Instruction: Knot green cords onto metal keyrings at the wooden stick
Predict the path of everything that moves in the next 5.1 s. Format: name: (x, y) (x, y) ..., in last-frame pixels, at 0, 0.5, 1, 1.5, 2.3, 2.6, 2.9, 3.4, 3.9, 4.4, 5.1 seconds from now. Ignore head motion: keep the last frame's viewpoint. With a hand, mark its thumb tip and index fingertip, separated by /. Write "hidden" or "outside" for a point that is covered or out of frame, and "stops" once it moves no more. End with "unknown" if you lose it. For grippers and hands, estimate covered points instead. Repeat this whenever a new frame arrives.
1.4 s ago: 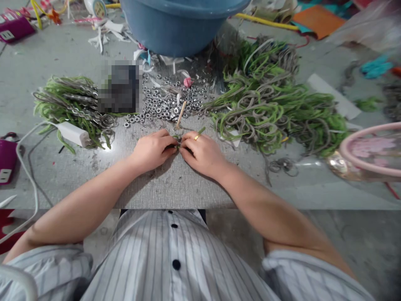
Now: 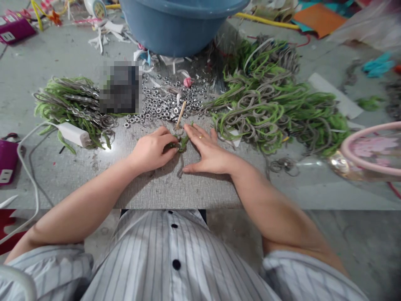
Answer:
left hand: (174, 149)/(177, 144) (169, 134)/(171, 142) (172, 140)/(174, 145) (170, 142)/(173, 145) (170, 151)/(173, 147) (171, 148)/(171, 149) (170, 147)/(172, 149) (170, 147)/(171, 149) (170, 146)/(170, 148) (172, 150)/(175, 139) (174, 151)/(173, 128)
right hand: (181, 169)/(178, 126) (163, 171)/(152, 172) (182, 142)/(180, 146) (187, 135)/(186, 137) (177, 149)/(179, 149) (178, 148)/(179, 147) (175, 156)/(175, 156) (176, 154)/(175, 152) (175, 156)/(173, 152) (175, 157)/(174, 159) (178, 151)/(181, 131)

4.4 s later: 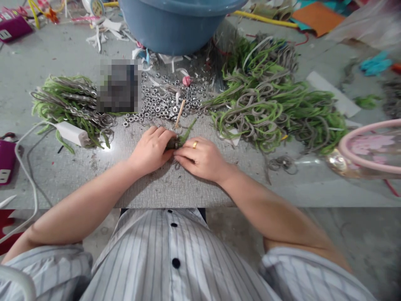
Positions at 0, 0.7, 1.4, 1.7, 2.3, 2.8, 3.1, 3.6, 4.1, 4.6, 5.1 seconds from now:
left hand: (171, 149)/(174, 138) (174, 150)/(172, 127) (171, 152)/(153, 121) (169, 144)/(167, 126) (170, 141)/(168, 142) (167, 142)/(167, 144) (161, 144)/(164, 143) (165, 145)/(165, 141) (168, 147)/(165, 144) (172, 148)/(164, 144) (167, 159)/(163, 158)
right hand: (175, 156)/(173, 158) (177, 150)/(180, 130) (189, 140)/(207, 123) (188, 138)/(186, 131) (182, 141)/(176, 140) (182, 141)/(178, 144) (186, 141)/(182, 144) (185, 143)/(181, 144) (183, 147)/(182, 147) (179, 148)/(183, 146) (185, 155)/(186, 156)

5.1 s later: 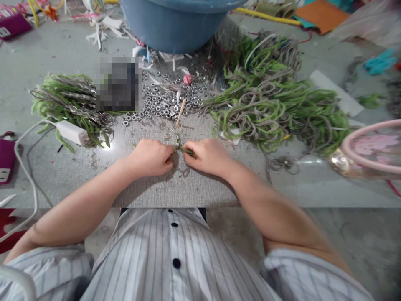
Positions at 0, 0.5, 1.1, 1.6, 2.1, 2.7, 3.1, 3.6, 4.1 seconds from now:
left hand: (167, 159)/(163, 158) (167, 144)/(165, 141) (169, 146)/(166, 141) (168, 149)/(164, 148) (171, 156)/(163, 157) (161, 148)/(171, 141) (173, 152)/(165, 145) (167, 152)/(163, 152) (157, 139)/(156, 141)
right hand: (186, 154)/(186, 155) (183, 145)/(182, 143) (182, 146)/(184, 140) (185, 150)/(185, 150) (182, 153)/(185, 154) (190, 145)/(180, 143) (181, 149)/(183, 145) (185, 153)/(186, 153) (189, 137)/(196, 139)

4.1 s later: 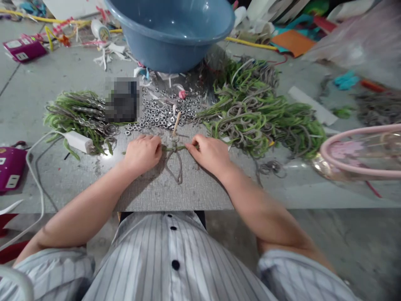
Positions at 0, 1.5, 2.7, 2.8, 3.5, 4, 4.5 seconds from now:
small silver metal nut: hidden hidden hidden hidden (177, 144) (173, 155) (174, 155)
left hand: (157, 147)/(156, 149) (165, 149)/(166, 150) (165, 149)/(165, 151) (164, 149)/(164, 150) (164, 155)/(168, 153) (169, 170)/(164, 173) (170, 168)/(160, 172)
right hand: (186, 145)/(193, 147) (194, 111)/(190, 113) (188, 113)/(184, 113) (188, 117)/(184, 114) (177, 146)/(173, 144) (172, 156)/(171, 152) (173, 160)/(174, 154)

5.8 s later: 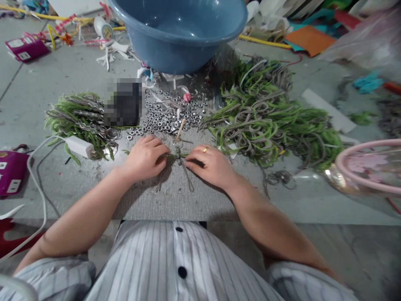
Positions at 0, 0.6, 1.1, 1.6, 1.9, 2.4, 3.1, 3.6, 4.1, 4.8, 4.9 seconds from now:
left hand: (164, 157)/(167, 155) (168, 162)/(175, 164) (166, 161)/(173, 159) (168, 159)/(168, 157) (171, 166)/(173, 163) (170, 167)/(176, 165) (145, 158)/(144, 155) (166, 147)/(162, 149) (171, 147)/(167, 148) (172, 165)/(185, 152) (173, 168)/(189, 158)
right hand: (185, 161)/(186, 162) (183, 166)/(181, 165) (191, 155)/(187, 156) (209, 142)/(204, 142) (192, 156)/(189, 160) (184, 165)/(179, 163) (186, 161)/(183, 160) (186, 159)/(184, 160) (174, 168)/(176, 168) (184, 163)/(183, 168) (184, 163)/(184, 169)

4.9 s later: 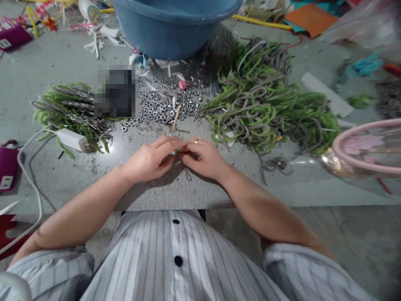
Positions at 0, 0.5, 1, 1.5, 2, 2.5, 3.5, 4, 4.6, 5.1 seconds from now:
left hand: (169, 158)/(185, 148) (174, 153)/(175, 154) (173, 153)/(174, 155) (172, 152)/(172, 155) (173, 153)/(174, 154) (175, 152)/(175, 154) (169, 153)/(165, 155) (170, 152)/(168, 154) (171, 150)/(171, 151) (174, 151)/(175, 152)
right hand: (180, 153)/(180, 159) (179, 154)/(179, 159) (181, 153)/(179, 157) (176, 158)/(174, 151) (177, 154)/(176, 156) (179, 152)/(177, 156) (178, 154)/(180, 156) (178, 155)/(178, 154) (178, 151)/(177, 152) (176, 152)/(177, 155)

